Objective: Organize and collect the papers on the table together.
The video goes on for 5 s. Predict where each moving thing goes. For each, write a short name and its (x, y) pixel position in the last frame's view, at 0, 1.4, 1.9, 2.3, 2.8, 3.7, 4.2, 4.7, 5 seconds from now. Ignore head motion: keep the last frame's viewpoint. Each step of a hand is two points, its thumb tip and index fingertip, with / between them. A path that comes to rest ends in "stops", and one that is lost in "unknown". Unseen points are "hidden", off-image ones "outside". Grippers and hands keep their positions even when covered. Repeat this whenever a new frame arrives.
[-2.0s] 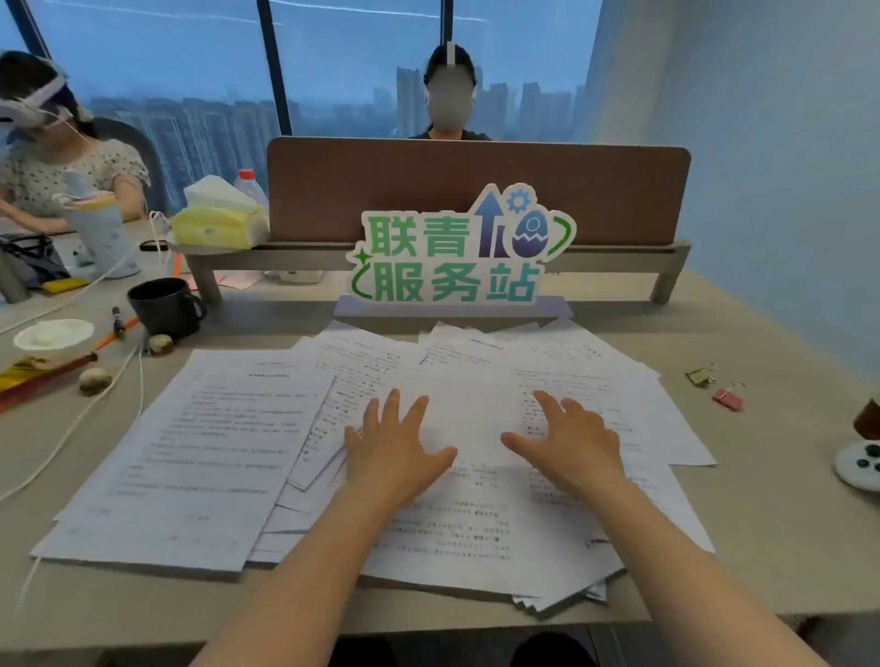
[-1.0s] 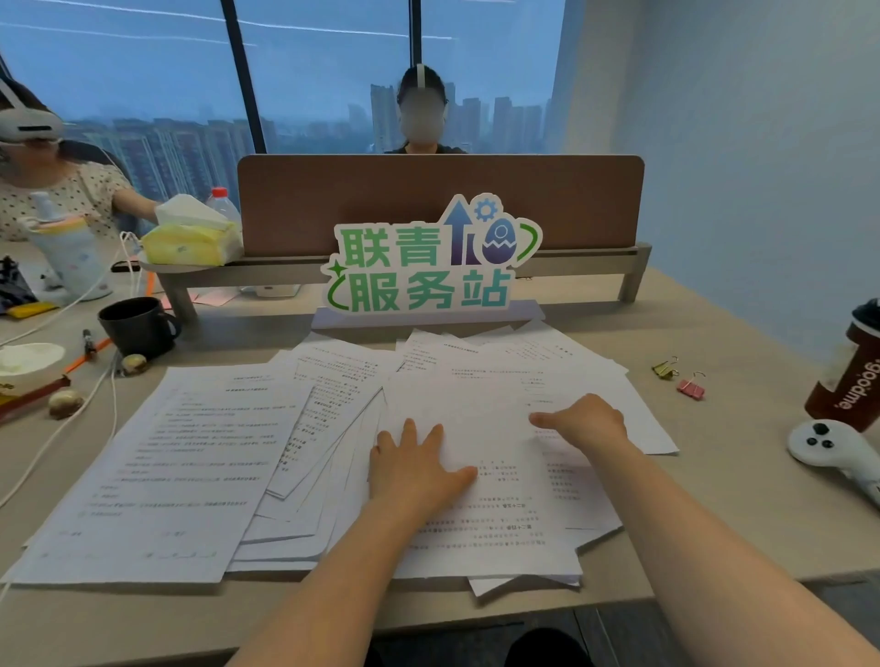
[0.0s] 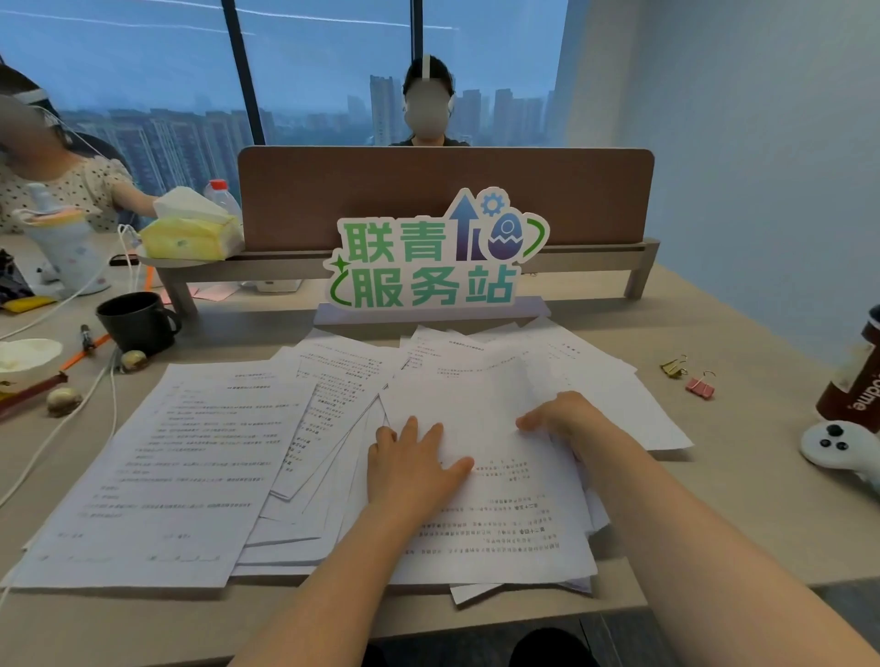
main stack of printed papers: (484, 461) (465, 331) (469, 380) (472, 384) (484, 385) (460, 403) (501, 377) (449, 427) (442, 398)
printed sheets with signature page: (181, 468) (181, 468) (164, 468) (165, 457) (253, 429) (360, 368) (397, 423) hidden hidden
left hand: (468, 456)/(439, 419) (402, 377)/(400, 363) (283, 462)/(257, 413) (237, 436)/(237, 434) (353, 453)/(316, 430) (341, 392)/(349, 398) (471, 415)/(465, 428) (387, 402)/(369, 394) (325, 372)/(321, 395)
right hand: (520, 424)/(542, 419) (524, 349)/(515, 364) (512, 391)/(509, 387) (511, 395)/(508, 395) (521, 399)/(519, 399) (500, 415)/(495, 401) (459, 389)/(460, 405) (504, 426)/(488, 392) (506, 390)/(501, 368)

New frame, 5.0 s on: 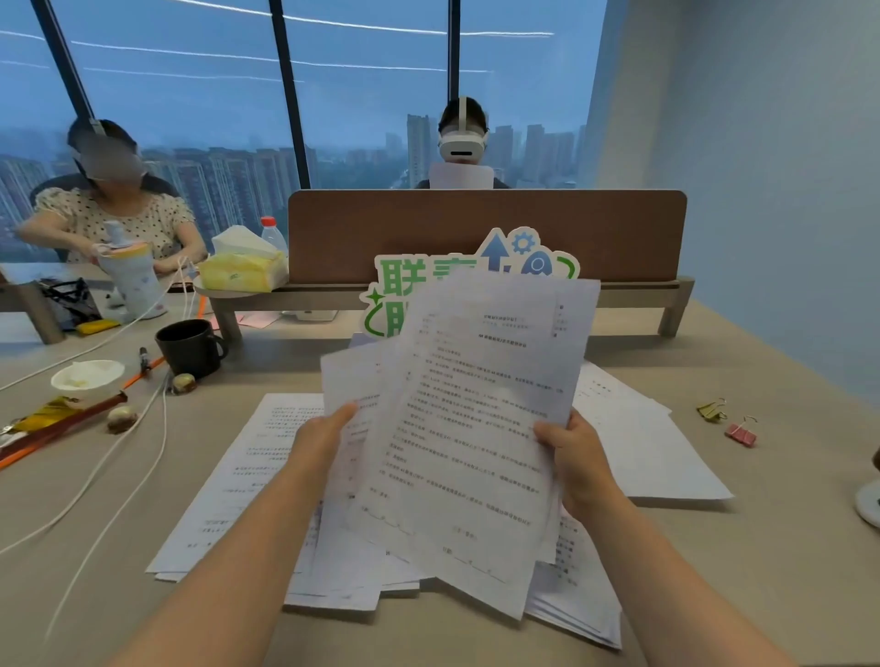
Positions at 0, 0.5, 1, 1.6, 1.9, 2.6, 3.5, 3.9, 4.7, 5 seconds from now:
main stack of printed papers: (470, 433) (474, 337) (473, 376) (520, 406) (530, 414) (538, 422) (548, 430) (554, 434) (541, 439) (517, 445)
densely printed sheets: (254, 481) (254, 481) (254, 481) (267, 480) (278, 482) (279, 485) (303, 487) (309, 493) (306, 481) (402, 444)
left hand: (358, 402)/(353, 424) (375, 306)/(385, 310) (413, 388)/(414, 379) (372, 499)/(357, 450) (375, 504)/(357, 451) (366, 520)/(366, 450) (379, 479)/(380, 471) (440, 509)/(403, 454) (368, 467)/(367, 459) (413, 432)/(415, 424)
right hand: (534, 428)/(529, 406) (540, 340)/(532, 327) (517, 396)/(510, 393) (564, 410)/(557, 407) (570, 417)/(564, 413) (577, 424)/(574, 420) (593, 436)/(587, 425) (603, 443)/(597, 430) (589, 448)/(581, 432) (558, 457)/(551, 437)

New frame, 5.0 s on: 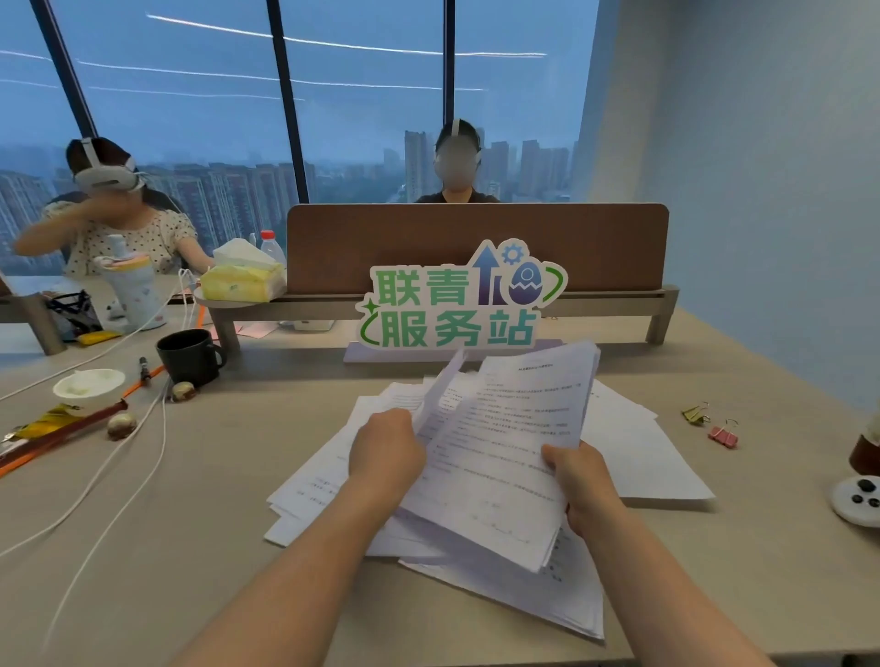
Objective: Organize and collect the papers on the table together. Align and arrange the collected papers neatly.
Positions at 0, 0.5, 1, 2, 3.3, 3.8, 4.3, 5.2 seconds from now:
main stack of printed papers: (506, 447) (539, 425) (466, 466) (454, 414) (361, 461) (356, 459) (351, 456) (348, 452)
densely printed sheets: (392, 440) (438, 456) hidden hidden hidden hidden hidden hidden
small bunch of contract sheets: (385, 516) (385, 516) (385, 516) hidden (469, 443) (463, 444) (460, 454) (459, 452)
left hand: (405, 434)/(408, 427) (500, 461)/(503, 467) (481, 455)/(488, 451) (406, 417)/(401, 405) (310, 449)/(307, 449) (306, 450)/(303, 446) (302, 451)/(302, 448) (296, 450)/(298, 447)
right hand: (545, 458)/(539, 439) (505, 424)/(499, 445) (528, 471)/(516, 439) (495, 417)/(494, 409) (487, 489)/(446, 476) (473, 498)/(455, 480) (461, 550)/(433, 499) (516, 443)/(509, 450)

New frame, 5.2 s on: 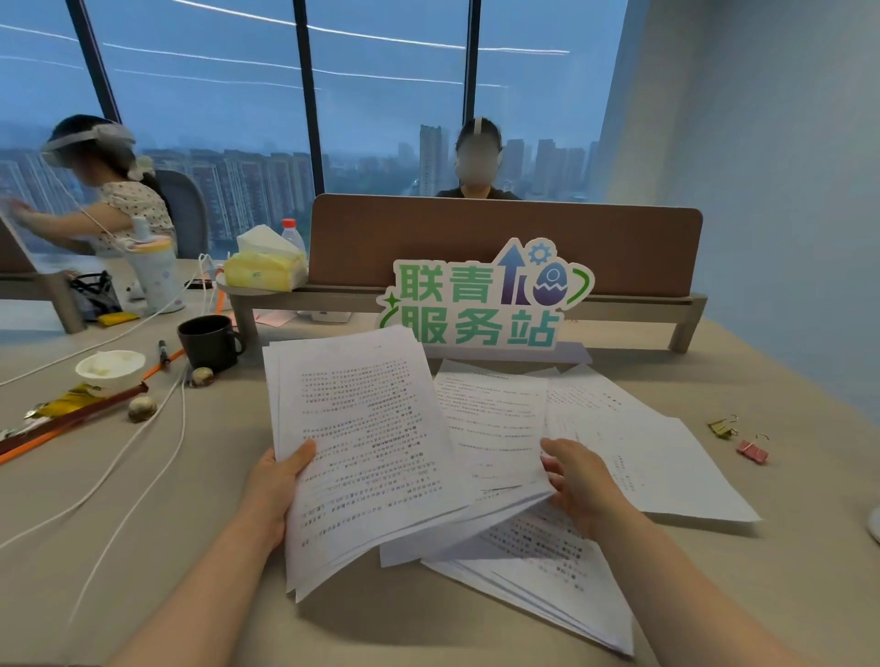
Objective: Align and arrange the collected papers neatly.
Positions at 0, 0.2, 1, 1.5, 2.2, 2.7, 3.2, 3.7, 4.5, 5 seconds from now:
main stack of printed papers: (369, 447) (370, 445) (375, 460) (395, 451) (408, 329) (407, 381) (349, 405) (340, 424) (339, 424) (347, 432)
small bunch of contract sheets: (484, 454) (484, 444) (552, 280) (418, 404) hidden hidden hidden hidden hidden hidden
sheets topped by a short form: (646, 461) (646, 461) (646, 461) (646, 461) (646, 461) (646, 461) (624, 457) (624, 464) (522, 475) (524, 477)
left hand: (318, 443)/(319, 440) (318, 444)/(319, 442) (326, 444)/(325, 439) (323, 434)/(333, 436) (353, 361)/(347, 343) (370, 413)/(370, 406) (317, 431)/(315, 425) (311, 451)/(309, 445) (309, 452)/(310, 446) (315, 451)/(318, 444)
right hand: (541, 447)/(532, 454) (507, 458)/(513, 462) (600, 337)/(587, 342) (483, 453)/(470, 441) (464, 368)/(473, 336) (457, 382)/(453, 373) (522, 471)/(503, 432) (534, 483)/(539, 477) (484, 382)/(493, 397) (495, 428)/(553, 407)

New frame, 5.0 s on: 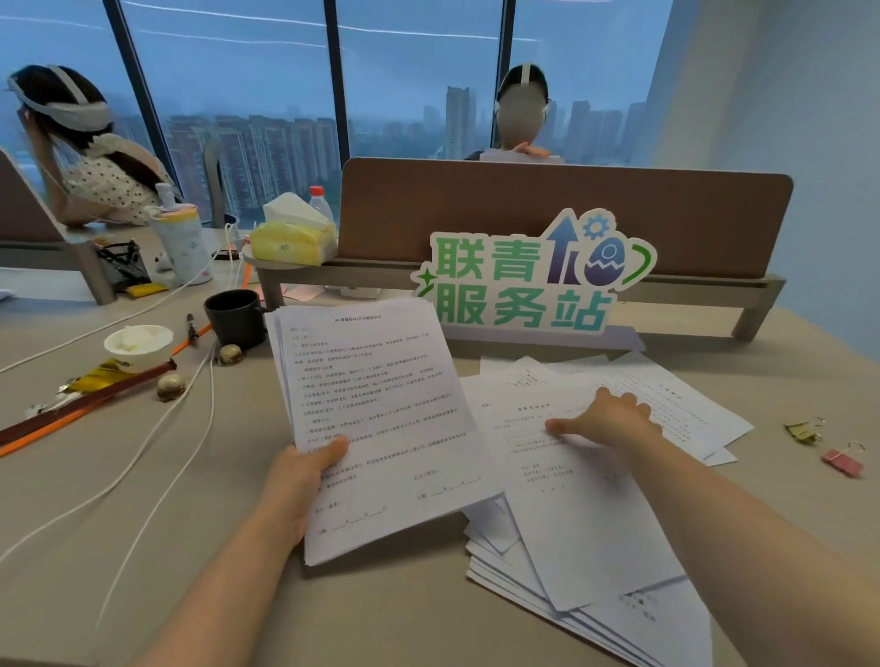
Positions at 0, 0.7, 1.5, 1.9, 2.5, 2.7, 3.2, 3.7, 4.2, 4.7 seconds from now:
main stack of printed papers: (382, 424) (400, 411) (465, 410) (465, 405) (450, 410) (453, 413) (456, 415) (449, 409) (404, 403) (433, 407)
sheets topped by a short form: (577, 481) (604, 469) (652, 465) (642, 444) (631, 503) (619, 507) (581, 519) (614, 454) (676, 342) (612, 417)
left hand: (349, 444)/(351, 436) (366, 433)/(368, 426) (435, 424)/(435, 419) (433, 424)/(435, 416) (420, 432)/(424, 424) (421, 434)/(424, 427) (422, 435)/(424, 429) (417, 432)/(417, 425) (376, 421)/(376, 415) (402, 409)/(408, 408)
right hand: (542, 423)/(605, 400) (625, 409)/(634, 414) (670, 417)/(702, 409) (670, 404)/(678, 407) (640, 427)/(689, 385) (632, 429)/(655, 429) (604, 457)/(605, 440) (657, 408)/(658, 402) (755, 287)/(762, 294) (649, 332)/(651, 322)

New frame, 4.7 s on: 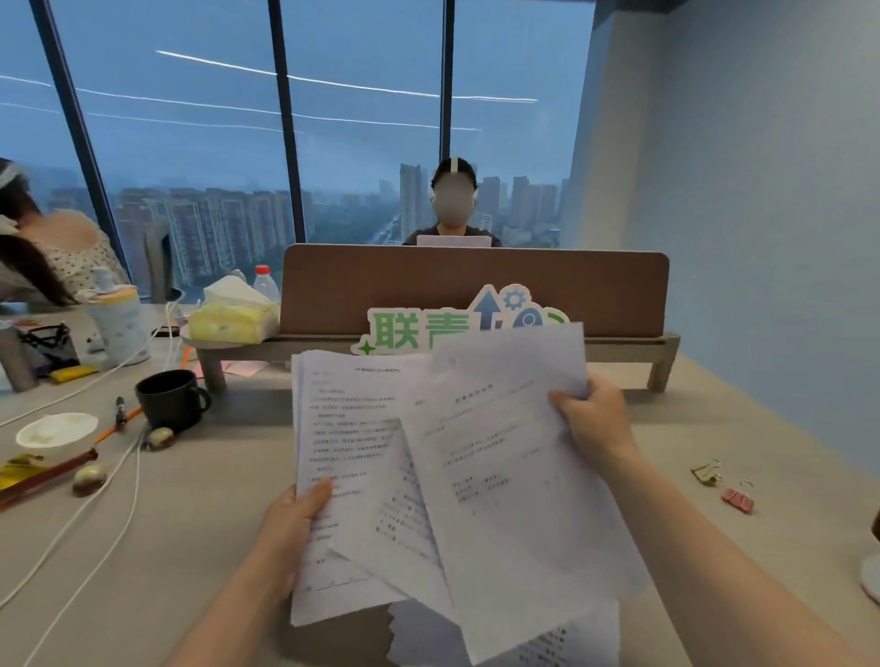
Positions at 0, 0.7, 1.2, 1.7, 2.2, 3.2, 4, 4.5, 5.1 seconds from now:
main stack of printed papers: (364, 481) (434, 524) (431, 480) (402, 429) (390, 434) (361, 480) (359, 474) (369, 469) (378, 469)
sheets topped by a short form: (509, 481) (448, 531) hidden hidden hidden hidden hidden hidden hidden
fanned pile of text sheets: (529, 646) (529, 646) (529, 646) (529, 646) (529, 646) (504, 580) (489, 571) (499, 439) (463, 442)
left hand: (332, 486)/(340, 484) (366, 517)/(370, 508) (359, 481)/(359, 461) (359, 443)/(356, 432) (360, 478)/(357, 474) (323, 521)/(322, 507) (321, 521)/(322, 507) (339, 512)/(345, 495) (353, 505)/(354, 487)
right hand: (553, 396)/(553, 387) (500, 466)/(501, 470) (481, 431)/(483, 420) (455, 400)/(465, 380) (434, 432)/(436, 424) (528, 514)/(557, 471) (553, 503)/(550, 497) (561, 451)/(558, 439) (490, 482)/(486, 467)

